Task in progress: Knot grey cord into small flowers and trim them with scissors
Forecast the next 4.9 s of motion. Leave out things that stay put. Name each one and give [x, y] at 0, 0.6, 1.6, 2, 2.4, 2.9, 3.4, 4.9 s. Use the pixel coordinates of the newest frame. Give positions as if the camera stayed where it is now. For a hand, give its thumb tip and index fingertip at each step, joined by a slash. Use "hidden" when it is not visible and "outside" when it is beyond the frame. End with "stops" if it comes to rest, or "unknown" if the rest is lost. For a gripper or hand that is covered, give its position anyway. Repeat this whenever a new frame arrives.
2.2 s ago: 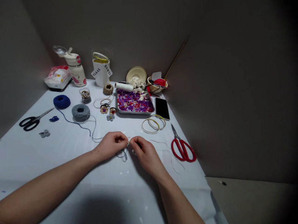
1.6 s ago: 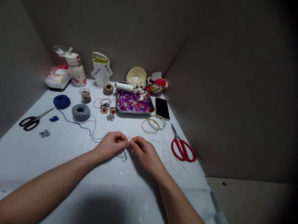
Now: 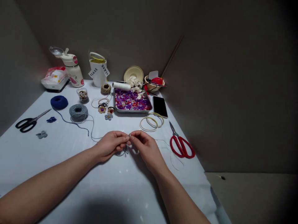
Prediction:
left hand: [132, 137]/[130, 141] [129, 136]/[128, 136] [129, 137]/[128, 138] stops
right hand: [130, 135]/[129, 136] [130, 136]/[129, 138] [129, 137]/[128, 141] [129, 137]/[128, 141] [128, 137]/[128, 143] [128, 137]/[130, 145] [128, 138]/[129, 145] [130, 138]/[129, 142]

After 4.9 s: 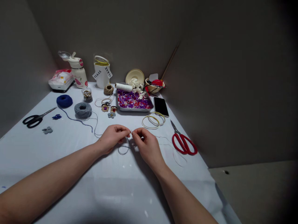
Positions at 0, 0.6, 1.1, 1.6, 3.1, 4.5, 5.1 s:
left hand: [132, 132]/[131, 134] [132, 132]/[132, 133] [133, 132]/[132, 133] [134, 132]/[132, 133] [134, 137]/[132, 139] [135, 137]/[132, 140] [132, 138]/[130, 140]

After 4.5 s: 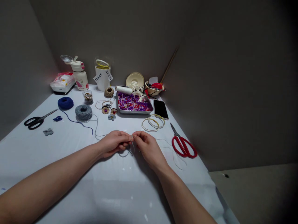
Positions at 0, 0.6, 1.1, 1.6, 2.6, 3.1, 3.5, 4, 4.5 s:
grey cord: [129, 149] [126, 147] [129, 148] [127, 143] [127, 146] stops
left hand: [135, 139]/[132, 142] [132, 141]/[130, 142] [133, 138]/[131, 141] [129, 133]/[127, 136] [130, 137]/[131, 140] [132, 135]/[131, 141] [130, 136]/[131, 139] [130, 136]/[131, 139] [131, 132]/[132, 138]
right hand: [133, 135]/[131, 138] [133, 134]/[131, 137] [137, 132]/[136, 135] [138, 131]/[136, 130] [133, 133]/[130, 132] [132, 134]/[130, 135] [134, 132]/[131, 134] [132, 134]/[130, 135] [135, 132]/[134, 136]

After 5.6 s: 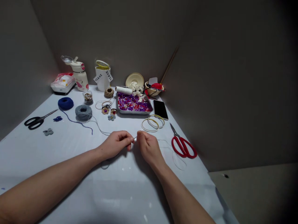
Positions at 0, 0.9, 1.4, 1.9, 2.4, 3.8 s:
grey cord: [133, 139] [120, 158] [136, 140] [136, 128] [133, 131] [140, 152]
left hand: [134, 138]/[133, 144] [135, 141]/[131, 141] [131, 133]/[132, 144] [126, 132]/[127, 136] [124, 134]/[126, 136] [134, 151]/[138, 148]
right hand: [139, 129]/[141, 144] [133, 132]/[137, 143] [174, 121]/[165, 131] [225, 115]/[208, 135] [182, 176]/[174, 179] [184, 145]/[171, 157]

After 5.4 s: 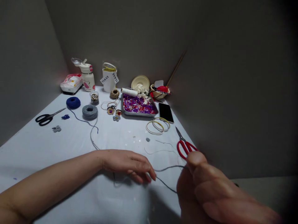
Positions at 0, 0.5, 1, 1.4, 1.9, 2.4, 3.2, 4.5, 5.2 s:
grey cord: [158, 178] [149, 182] [138, 187] [139, 156] [124, 162] [127, 164] [122, 159] [116, 168] [116, 168]
left hand: [153, 178]/[152, 194] [144, 157]/[146, 162] [160, 162]/[158, 174] [147, 142]/[145, 143] [139, 145]/[138, 146] [142, 142]/[141, 137] [138, 137]/[137, 138] [139, 140]/[139, 142] [139, 141]/[138, 143]

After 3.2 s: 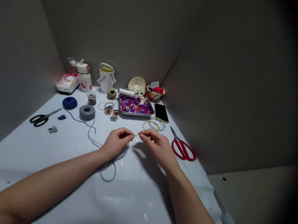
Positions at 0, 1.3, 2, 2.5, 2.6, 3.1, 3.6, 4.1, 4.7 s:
grey cord: [120, 157] [114, 166] stops
right hand: [141, 134]/[139, 135] [137, 136]/[139, 140] [137, 138]/[138, 141] [137, 139]/[138, 142] [137, 139]/[138, 142] [136, 136]/[137, 139] [136, 137]/[138, 138] [136, 139]/[139, 139] [137, 136]/[136, 138]

